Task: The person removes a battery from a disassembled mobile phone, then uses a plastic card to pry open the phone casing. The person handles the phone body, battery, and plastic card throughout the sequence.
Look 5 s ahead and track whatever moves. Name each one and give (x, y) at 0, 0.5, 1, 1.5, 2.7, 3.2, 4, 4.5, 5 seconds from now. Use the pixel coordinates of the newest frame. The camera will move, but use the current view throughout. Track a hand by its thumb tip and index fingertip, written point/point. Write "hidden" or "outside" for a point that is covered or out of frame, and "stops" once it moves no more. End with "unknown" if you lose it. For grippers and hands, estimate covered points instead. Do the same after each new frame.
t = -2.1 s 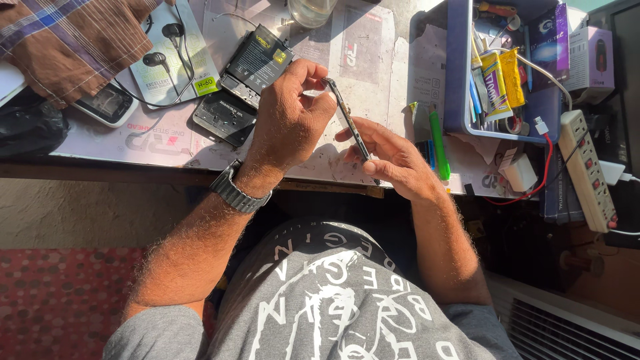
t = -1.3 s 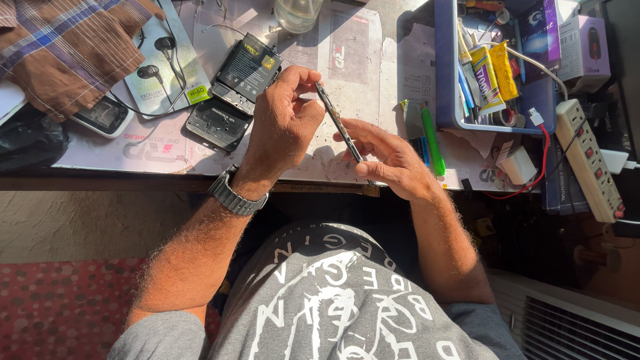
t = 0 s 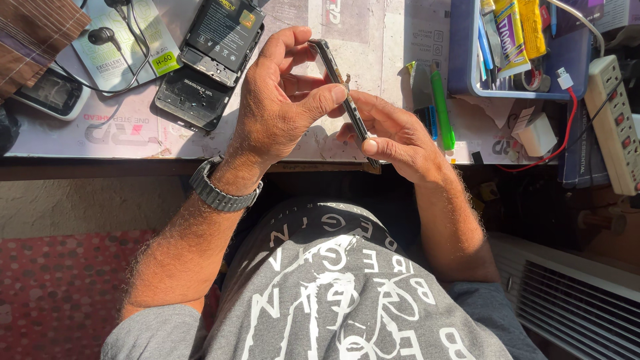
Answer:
right hand: (367, 148)/(344, 96) (368, 138)/(344, 93) (364, 140)/(343, 93) (366, 138)/(342, 93) (365, 139)/(339, 92) (365, 139)/(341, 89) (443, 117)/(455, 69) (554, 92)/(585, 69) (413, 137)/(426, 127)

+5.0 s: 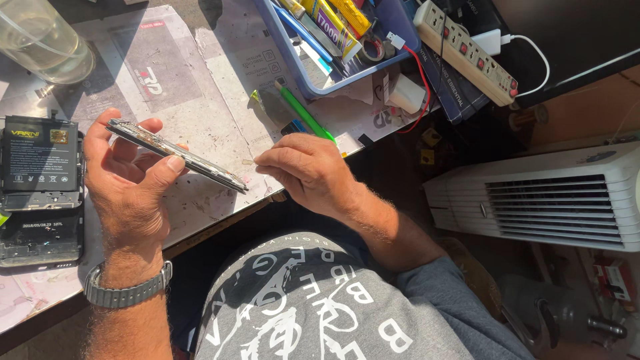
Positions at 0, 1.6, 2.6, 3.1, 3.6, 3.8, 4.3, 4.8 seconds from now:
black smartphone body with screen: (178, 156) (184, 148) (159, 144) (166, 146) stops
purple plastic card: hidden hidden (269, 174) (271, 188) (256, 197) (242, 202) (227, 222) (223, 221)
left hand: (178, 162)/(120, 111) (188, 154)/(121, 112) (173, 148)/(100, 115) (175, 150)/(110, 122) (173, 152)/(111, 121) (174, 154)/(113, 124) (177, 156)/(113, 121) (176, 154)/(105, 110)

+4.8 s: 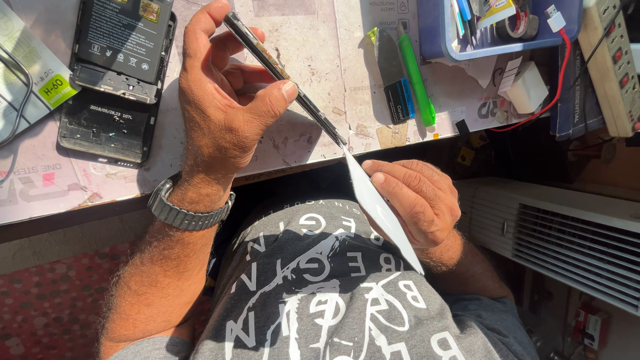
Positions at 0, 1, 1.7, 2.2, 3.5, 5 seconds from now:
purple plastic card: (380, 208) (377, 156) (368, 146) (360, 161) (346, 144) (359, 117)
left hand: (291, 90)/(231, 7) (294, 86)/(228, 4) (295, 84)/(227, 3) (287, 71)/(231, 6) (280, 61)/(234, 8) (289, 60)/(248, 18)
right hand: (352, 189)/(377, 173) (351, 146)/(368, 140) (341, 137)/(351, 134) (343, 143)/(360, 139) (342, 135)/(348, 137) (335, 128)/(340, 124)

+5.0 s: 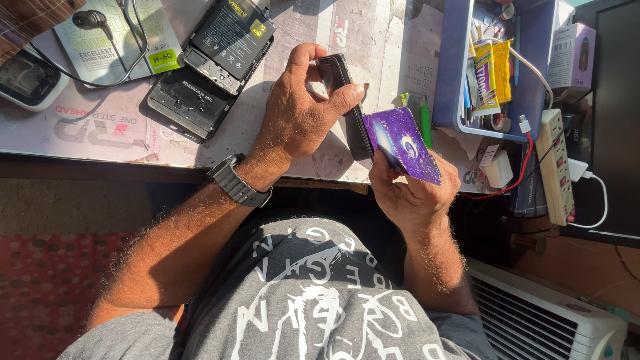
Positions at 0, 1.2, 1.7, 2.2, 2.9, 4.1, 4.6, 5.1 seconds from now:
purple plastic card: (402, 144) (400, 148) (395, 149) (393, 145) (393, 137) (408, 122) (399, 131) (394, 127)
left hand: (358, 92)/(333, 57) (358, 86)/(332, 58) (357, 88)/(332, 60) (357, 87)/(333, 65) (357, 89)/(332, 64) (359, 131)/(324, 51) (367, 159)/(324, 43) (375, 158)/(323, 38)
right hand: (379, 149)/(388, 145) (381, 147)/(388, 150) (381, 144)/(386, 144) (379, 140)/(384, 142) (378, 135)/(385, 140) (380, 138)/(383, 129) (377, 143)/(381, 139) (374, 138)/(378, 142)

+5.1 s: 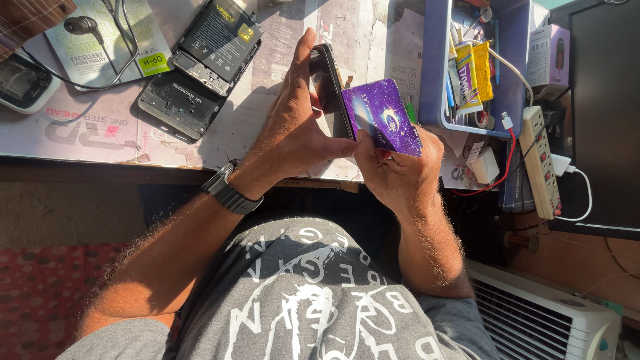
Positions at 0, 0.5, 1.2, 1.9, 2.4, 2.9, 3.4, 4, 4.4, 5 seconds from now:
black smartphone body with screen: (332, 95) (329, 89) (329, 81) (330, 85) (326, 80) (327, 83) (330, 84) (327, 79) stops
purple plastic card: (382, 118) (378, 111) (369, 106) (374, 107) (366, 105) (364, 105) (365, 106) (366, 101) (363, 96) (363, 80)
left hand: (365, 150)/(309, 34) (367, 145)/(303, 29) (368, 142)/(305, 25) (366, 148)/(309, 30) (366, 144)/(308, 20) (364, 144)/(310, 23) (365, 146)/(309, 22) (368, 141)/(308, 21) (367, 138)/(308, 19) (368, 138)/(305, 14)
right hand: (363, 130)/(367, 133) (360, 124)/(364, 127) (359, 115)/(363, 121) (353, 119)/(354, 115) (355, 113)/(362, 123) (353, 115)/(358, 120) (351, 117)/(360, 123) (354, 112)/(362, 123) (354, 107)/(359, 114) (353, 94)/(358, 107)

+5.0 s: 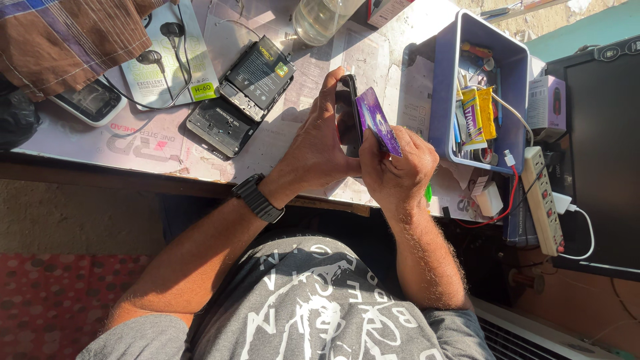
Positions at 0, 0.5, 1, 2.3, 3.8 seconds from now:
black smartphone body with screen: (349, 115) (351, 120) (352, 123) (343, 135) (340, 138)
purple plastic card: (379, 121) (379, 104) (385, 97) (387, 130) (464, 156)
left hand: (380, 169)/(333, 65) (380, 175)/(339, 67) (378, 174)/(340, 68) (354, 121)/(326, 75) (351, 123)/(324, 82)
right hand: (370, 132)/(373, 142) (370, 117)/(373, 126) (371, 117)/(374, 118) (373, 149)/(377, 147) (448, 172)/(467, 153)

